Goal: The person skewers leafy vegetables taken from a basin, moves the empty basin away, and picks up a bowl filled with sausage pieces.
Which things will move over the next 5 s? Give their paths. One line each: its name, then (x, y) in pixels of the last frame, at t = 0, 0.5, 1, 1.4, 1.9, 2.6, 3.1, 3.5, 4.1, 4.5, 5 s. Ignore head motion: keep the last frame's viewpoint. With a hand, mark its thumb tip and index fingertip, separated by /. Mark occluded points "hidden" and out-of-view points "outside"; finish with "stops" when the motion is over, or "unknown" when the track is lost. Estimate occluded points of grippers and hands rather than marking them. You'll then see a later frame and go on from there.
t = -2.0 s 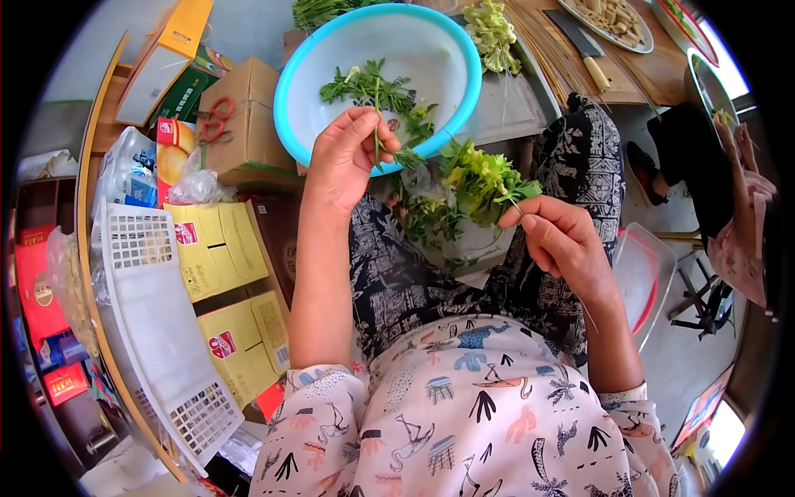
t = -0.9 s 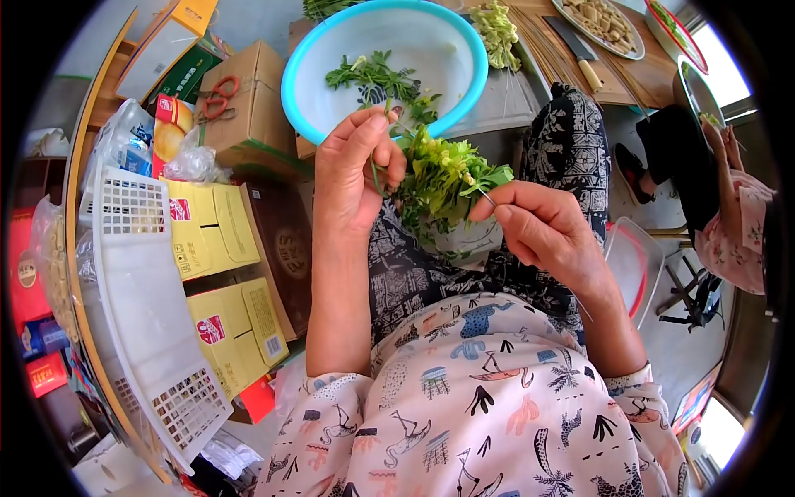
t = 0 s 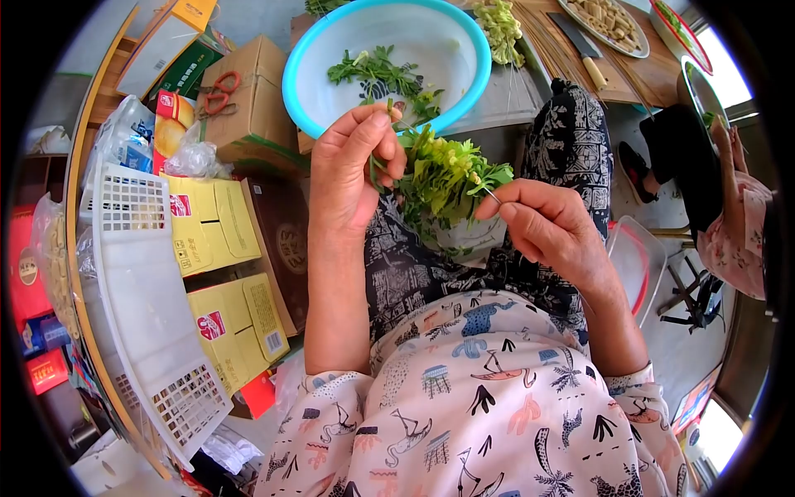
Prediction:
skewer of leafy greens: (448, 170) (445, 173) (445, 169) (459, 150) (505, 131) (491, 129) (491, 128) (486, 135) (486, 136) (482, 149) (489, 145)
thin green sprig: (379, 143) (379, 149) (393, 153) (426, 100) hidden hidden hidden hidden hidden hidden hidden
left hand: (380, 114)/(393, 115) (380, 120)/(391, 122) (398, 129)/(406, 133) (405, 119)/(408, 110) (352, 68)/(356, 70) (360, 70)/(359, 68) (375, 61)/(376, 55) (358, 93)/(355, 93) (378, 90)/(375, 91) (350, 44)/(352, 42) (389, 84)/(387, 84)
right hand: (508, 207)/(490, 219) (507, 208)/(487, 220) (502, 197)/(483, 212) (513, 182)/(493, 196) (540, 162)/(523, 171) (527, 161)/(514, 170) (525, 162)/(510, 170) (521, 167)/(508, 175) (521, 167)/(507, 177) (518, 173)/(505, 182) (522, 174)/(509, 185)

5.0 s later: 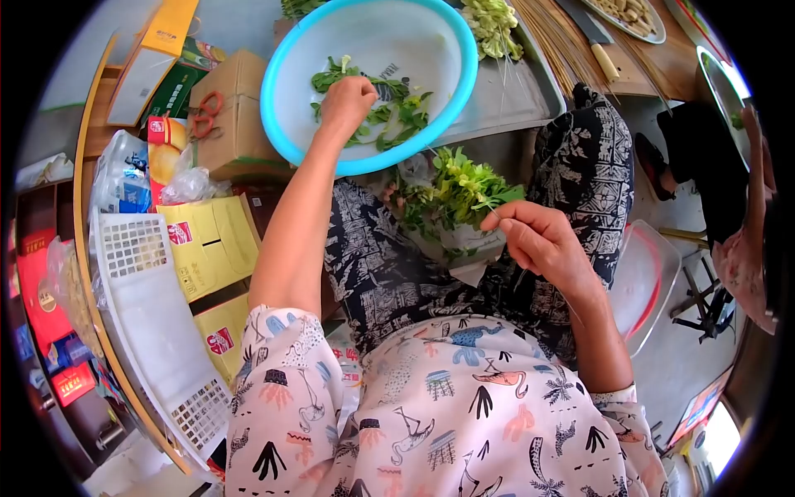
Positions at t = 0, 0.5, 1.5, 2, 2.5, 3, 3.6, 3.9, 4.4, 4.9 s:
skewer of leafy greens: (471, 188) (475, 185) (411, 224) (406, 233) (402, 236) (403, 238) (409, 238) (429, 211) (484, 177) (489, 163)
small leafy sprig: hidden (377, 108) (356, 155) (354, 165) (350, 170) (351, 182) (375, 201) hidden hidden hidden
left hand: (374, 94)/(372, 94) (380, 97)/(376, 99) (333, 150)/(343, 136) (330, 162)/(342, 144) (326, 168)/(334, 151) (328, 179)/(330, 159) (354, 195)/(362, 178) (326, 150)/(334, 136) (338, 85)/(340, 88) (380, 133)/(369, 127)
right hand: (507, 224)/(492, 234) (510, 224)/(494, 232) (477, 274)/(454, 273) (470, 281)/(448, 281) (463, 285)/(441, 284) (463, 286)/(445, 289) (469, 281)/(450, 284) (494, 252)/(474, 257) (532, 215)/(512, 222) (530, 208)/(511, 215)

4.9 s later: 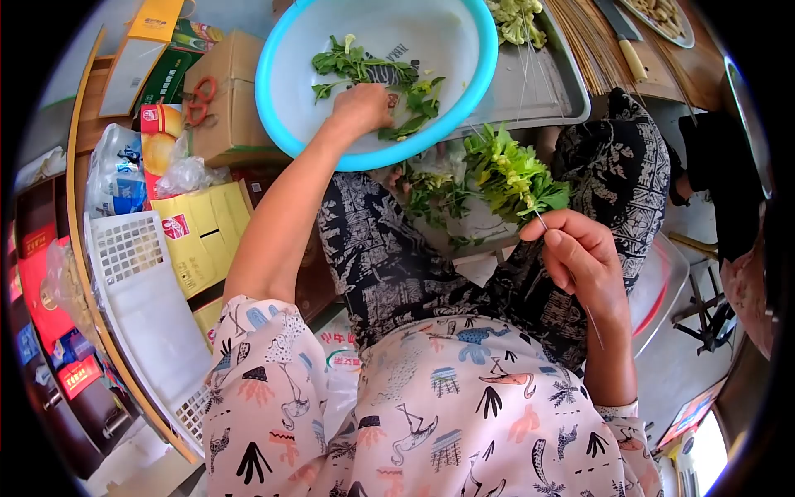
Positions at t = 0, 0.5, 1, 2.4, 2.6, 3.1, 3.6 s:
skewer of leafy greens: (511, 175) (503, 176) (503, 178) (417, 270) (415, 271) (411, 276) (404, 279)
leafy sprig with pale stem: (353, 125) (353, 125) (405, 123) (292, 332) (292, 335) (284, 344) (301, 363)
left hand: (388, 119)/(376, 113) (360, 101)/(362, 97) (421, 115)/(430, 111) (329, 190)/(347, 168) (329, 194)/(343, 176) (329, 205)/(344, 188) (350, 226)/(363, 206)
right hand: (552, 232)/(530, 236) (542, 233)/(522, 236) (543, 232)/(520, 238) (476, 330)/(451, 323) (473, 329)/(449, 325) (472, 336)/(452, 330) (472, 335)/(451, 332)

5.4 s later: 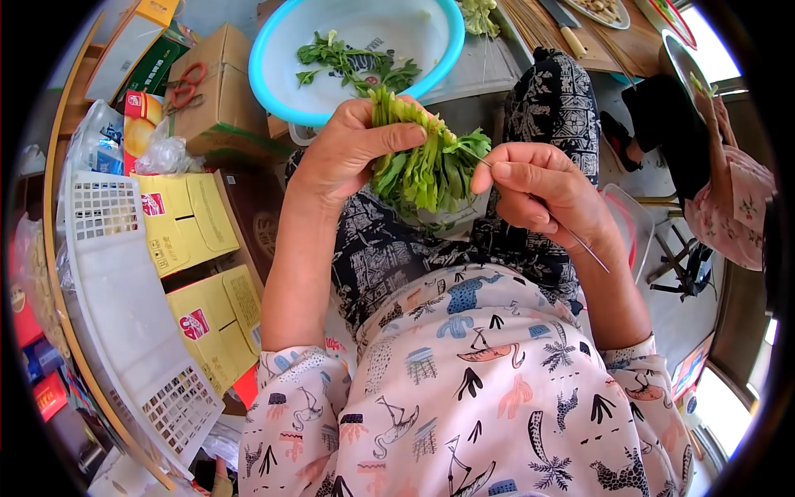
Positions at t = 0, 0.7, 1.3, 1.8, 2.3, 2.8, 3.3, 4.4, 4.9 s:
skewer of leafy greens: (426, 155) (424, 158) (423, 168) (423, 160) (440, 143) (486, 95) (484, 82) outside outside
left hand: (422, 133)/(427, 123) (415, 123)/(437, 123) (444, 158)/(445, 144) (430, 138)/(438, 131) (445, 150)/(455, 129) (402, 131)/(407, 122) (503, 218)/(512, 209) (396, 31)/(403, 29) outside

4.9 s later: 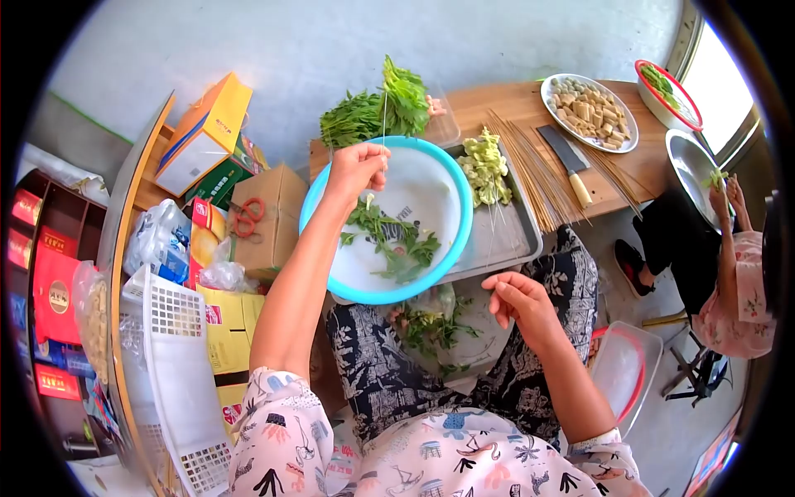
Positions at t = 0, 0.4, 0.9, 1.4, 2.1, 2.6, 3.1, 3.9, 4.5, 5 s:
skewer of leafy greens: (402, 99) (363, 102) (360, 120) (360, 120) (360, 120) (360, 120) (360, 120) (360, 120) hidden hidden
handful of loose greens: (393, 236) (393, 236) (393, 236) (409, 246) (410, 251) (410, 250) (417, 259) (401, 257) (389, 354) (386, 349)
left hand: (384, 158)/(388, 156) (349, 134)/(350, 131) (352, 158)/(354, 157) (401, 228)/(392, 206) (375, 279)/(389, 228) (385, 271)/(393, 221) (410, 261)/(405, 239) (406, 233)/(415, 234) (389, 335)/(396, 331) (383, 334)/(388, 334)

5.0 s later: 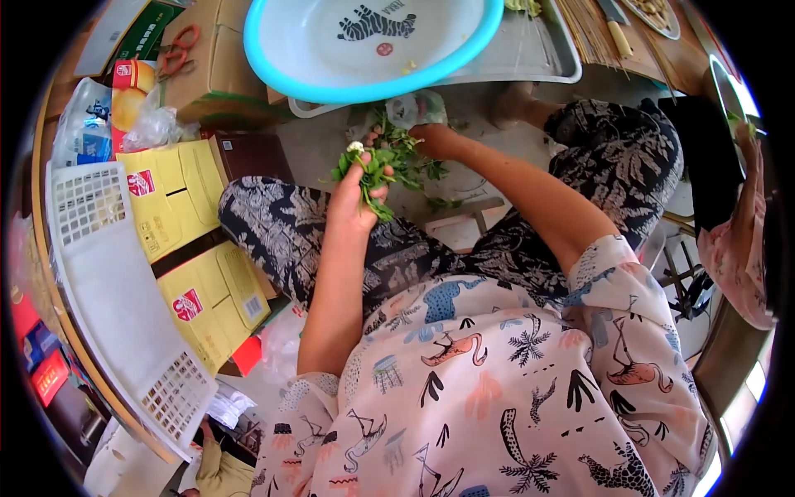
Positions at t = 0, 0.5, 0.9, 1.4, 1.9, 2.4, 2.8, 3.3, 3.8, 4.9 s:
white basin with blue rim: (374, 25) (374, 25) (374, 25) (374, 25) (374, 25) (364, 3) (319, 6) outside outside outside
handful of loose greens: (369, 174) (383, 176) (398, 145) (418, 141) (400, 136) stops
clear plastic bag of scraps: (407, 118) (392, 143) (405, 126) (419, 122) (403, 135) stops
left hand: (364, 153)/(371, 154) (382, 157)/(388, 159) (388, 136)/(394, 137) (402, 119)/(396, 128) (399, 142)/(406, 135) (338, 162)/(348, 152) (354, 19)/outside (342, 52)/(335, 3) (203, 140)/(178, 122) (133, 120)/(164, 64)
right hand: (419, 149)/(412, 139) (405, 144)/(400, 134) (440, 124)/(440, 125) (451, 126)/(447, 125) (457, 79)/(443, 90) (443, 60)/(439, 67) (454, 87)/(445, 83) (481, 75)/(472, 52) (522, 61)/(531, 44) outside

